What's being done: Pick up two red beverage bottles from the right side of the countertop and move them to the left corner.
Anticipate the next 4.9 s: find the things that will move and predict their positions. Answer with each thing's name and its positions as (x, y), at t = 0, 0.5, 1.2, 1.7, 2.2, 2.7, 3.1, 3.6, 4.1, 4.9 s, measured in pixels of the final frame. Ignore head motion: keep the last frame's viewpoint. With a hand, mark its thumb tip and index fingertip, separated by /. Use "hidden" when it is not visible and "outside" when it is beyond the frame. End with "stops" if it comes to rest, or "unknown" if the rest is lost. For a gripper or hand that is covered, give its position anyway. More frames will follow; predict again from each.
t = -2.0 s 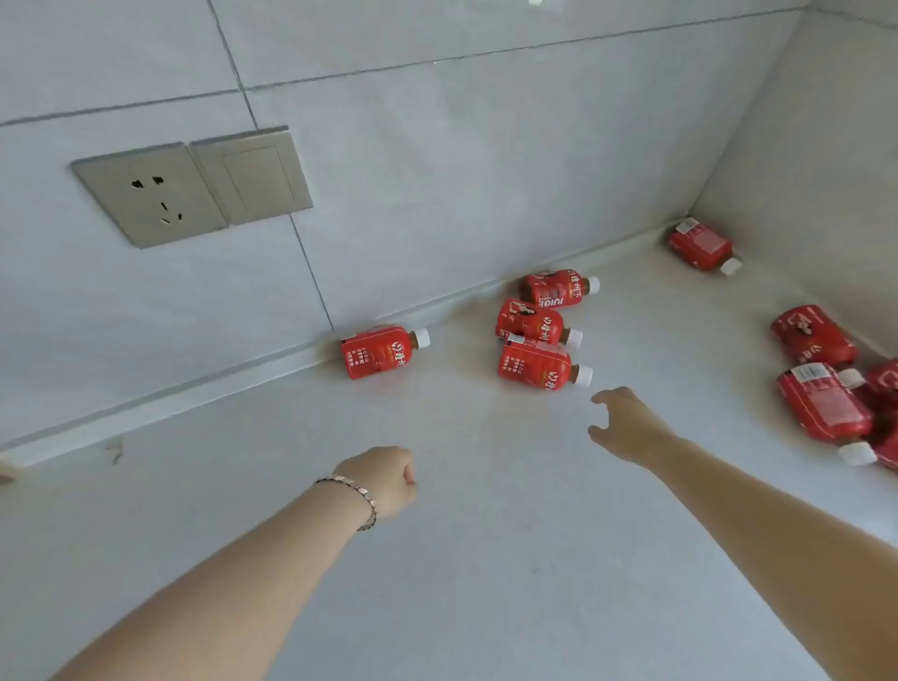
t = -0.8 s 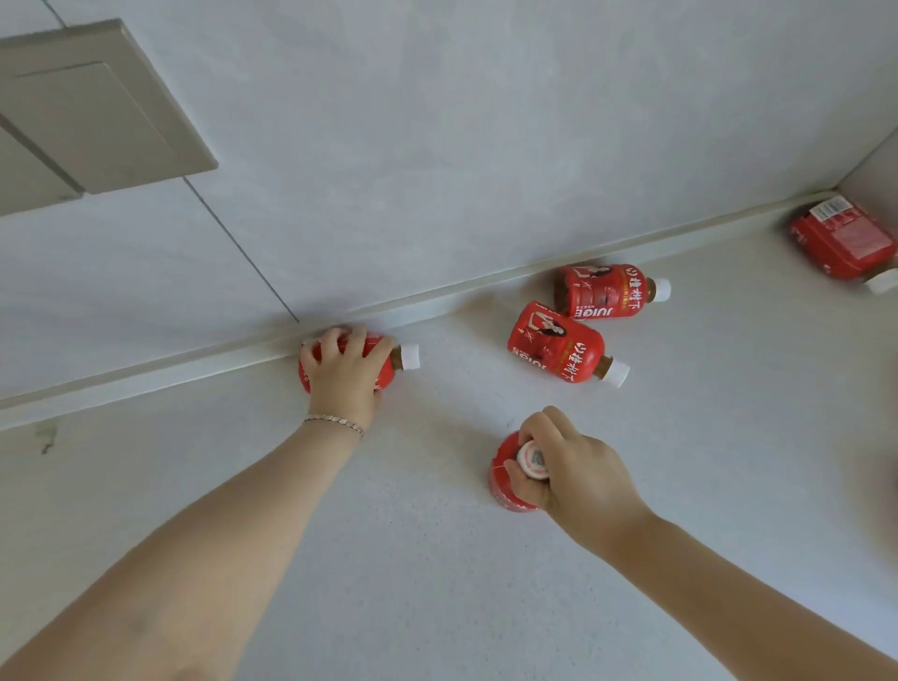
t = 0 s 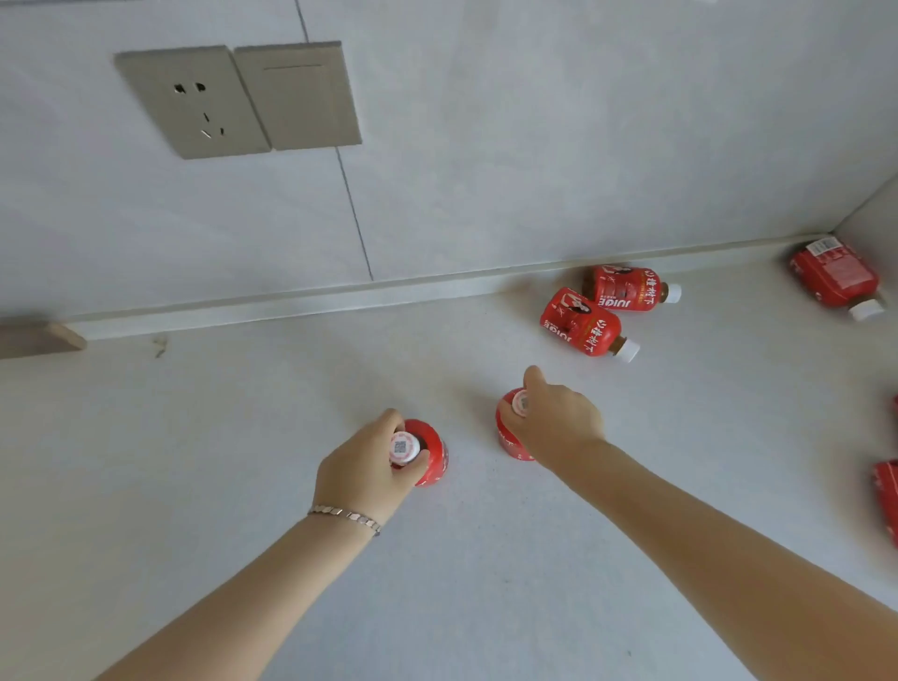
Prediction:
red beverage bottle: (418, 452) outside outside outside stops
red beverage bottle: (516, 424) (151, 554) outside outside stops
red beverage bottle: (586, 324) (586, 324) (586, 324) (586, 324) (586, 324) (586, 324) (582, 325) (724, 369) (732, 372) (736, 372)
red beverage bottle: (630, 288) (630, 288) (630, 288) (630, 288) (630, 288) (630, 288) (630, 288) (630, 288) (637, 290) (644, 346)
left hand: (422, 441)/(400, 436) outside outside outside (111, 481)/(136, 478) (458, 442)/(458, 451) (479, 416)/(479, 424) (535, 395)/(536, 405) (631, 321)/(643, 263) (669, 319)/(638, 296)
right hand: (506, 394)/(529, 385) (72, 545)/(118, 520) outside outside (259, 518)/(292, 500) (626, 441)/(628, 433) (606, 351)/(620, 327) (728, 343)/(746, 344) (751, 335)/(759, 337) (756, 330)/(765, 333)

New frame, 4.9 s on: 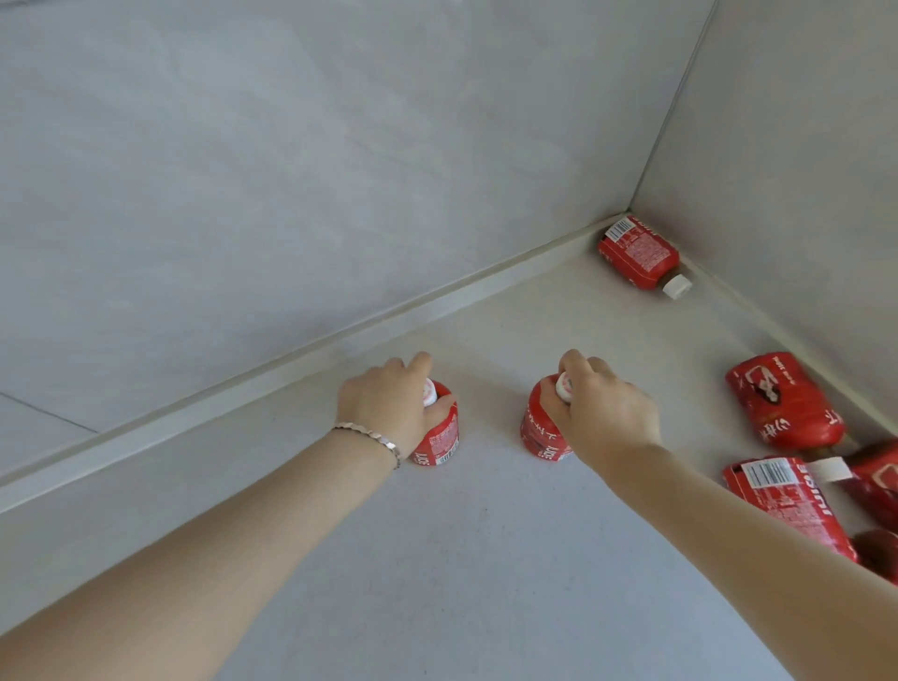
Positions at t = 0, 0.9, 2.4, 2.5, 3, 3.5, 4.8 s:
red beverage bottle: (547, 418) outside outside stops
red beverage bottle: (435, 424) outside outside stops
red beverage bottle: (790, 506) (790, 506) (790, 506) (790, 506) (790, 506) (790, 506) (802, 535)
red beverage bottle: (878, 553) (878, 553) (878, 553) (878, 553) (878, 553) (878, 553) outside
left hand: (452, 383)/(417, 360) outside outside outside outside outside (776, 560)/(828, 509)
right hand: (546, 370)/(563, 364) outside outside outside outside outside outside

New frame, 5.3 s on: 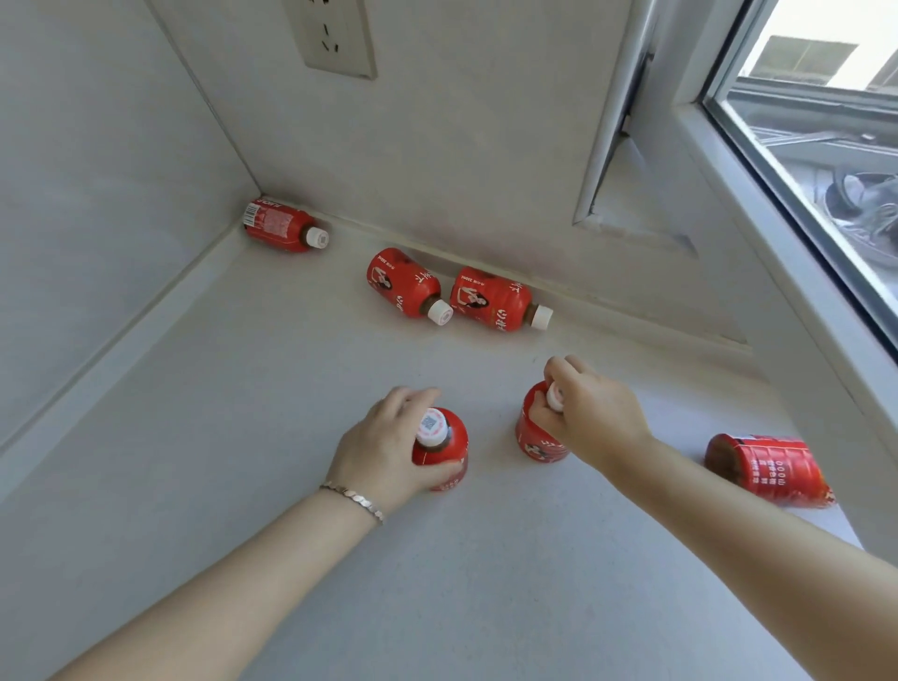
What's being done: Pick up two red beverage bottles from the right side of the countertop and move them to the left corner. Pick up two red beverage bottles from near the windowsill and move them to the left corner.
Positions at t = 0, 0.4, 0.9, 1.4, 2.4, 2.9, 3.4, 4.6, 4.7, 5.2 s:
red beverage bottle: (441, 447) (428, 473) outside hidden hidden hidden hidden hidden hidden hidden
red beverage bottle: (542, 423) (551, 438) outside hidden hidden hidden hidden hidden hidden hidden
left hand: (459, 453)/(439, 391) (431, 451)/(402, 437) outside unknown
right hand: (541, 395)/(559, 392) (544, 398)/(571, 389) outside unknown

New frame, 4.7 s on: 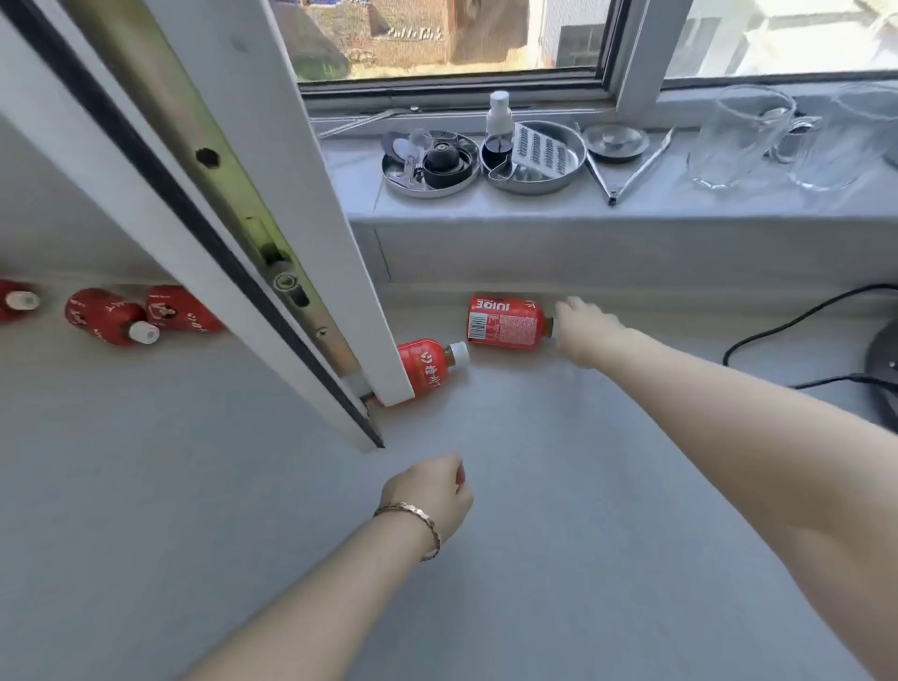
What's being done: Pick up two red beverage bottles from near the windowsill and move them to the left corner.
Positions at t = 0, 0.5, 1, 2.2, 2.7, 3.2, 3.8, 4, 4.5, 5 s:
red beverage bottle: (420, 368) (420, 368) (407, 373) (431, 618) hidden hidden hidden hidden hidden hidden
red beverage bottle: (509, 323) (543, 345) (611, 390) (562, 501) outside hidden hidden hidden hidden hidden
left hand: (453, 478)/(458, 479) (477, 442)/(477, 433) (433, 387)/(427, 352) (437, 571)/(397, 579) unknown
right hand: (565, 333)/(561, 310) (564, 349)/(576, 336) (609, 364)/(628, 355) (557, 478)/(566, 472) outside unknown

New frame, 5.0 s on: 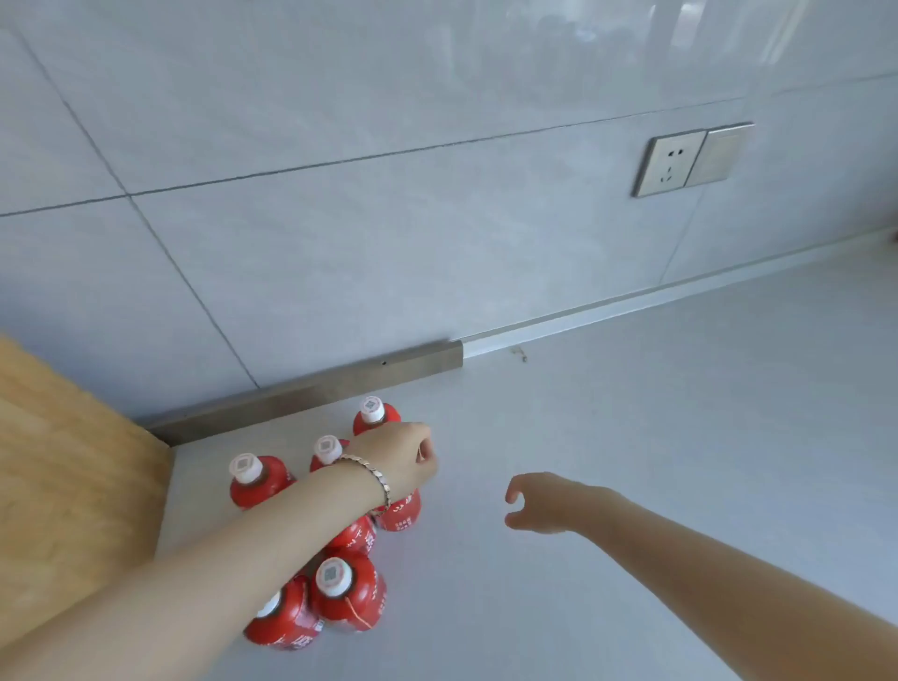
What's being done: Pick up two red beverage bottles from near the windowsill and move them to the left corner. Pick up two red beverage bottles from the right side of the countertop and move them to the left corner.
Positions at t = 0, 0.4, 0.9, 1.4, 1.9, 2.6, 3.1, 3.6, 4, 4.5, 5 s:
red beverage bottle: outside outside outside outside outside outside outside outside outside outside (711, 562)
left hand: (432, 450)/(428, 456) (765, 486)/(762, 491) outside outside outside outside outside outside outside outside (607, 665)/outside
right hand: (509, 512)/(506, 493) (884, 529)/(863, 512) outside outside outside outside outside outside outside outside (710, 539)/(676, 501)

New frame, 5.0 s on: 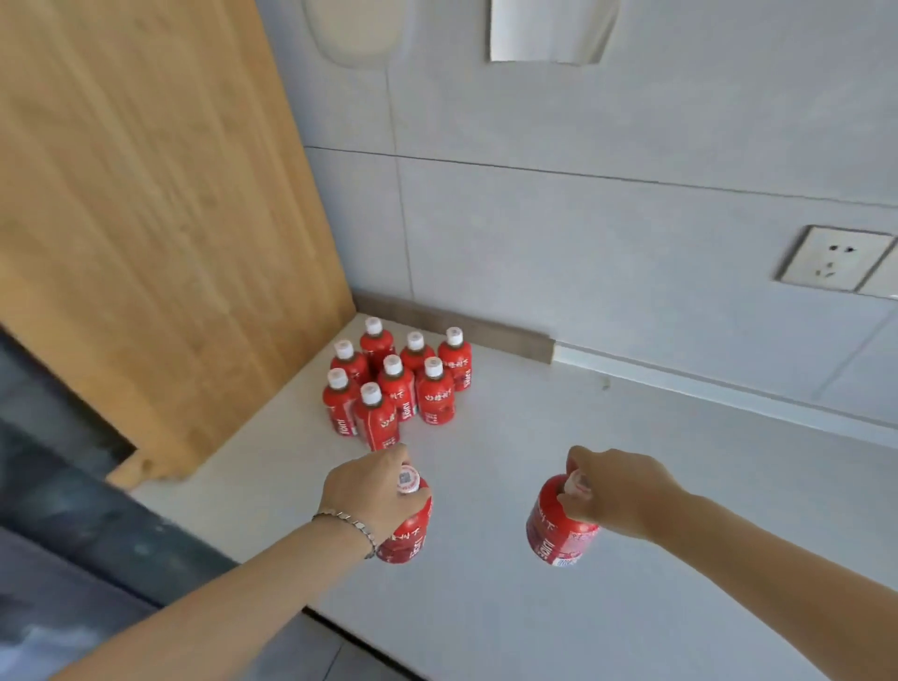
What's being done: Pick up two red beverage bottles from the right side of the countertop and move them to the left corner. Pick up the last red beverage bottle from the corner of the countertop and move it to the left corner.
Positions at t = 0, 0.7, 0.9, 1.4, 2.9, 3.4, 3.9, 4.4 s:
red beverage bottle: (404, 518) (307, 402) (314, 399) (306, 389) stops
red beverage bottle: (563, 520) (429, 432) (414, 433) stops
left hand: (434, 477)/(411, 467) (306, 379)/(294, 376) (310, 370)/(304, 369) (397, 349)/(401, 350) outside outside outside outside
right hand: (557, 484)/(566, 464) (420, 410)/(433, 398) (404, 407)/(420, 401) (438, 430)/(447, 426) outside outside outside outside

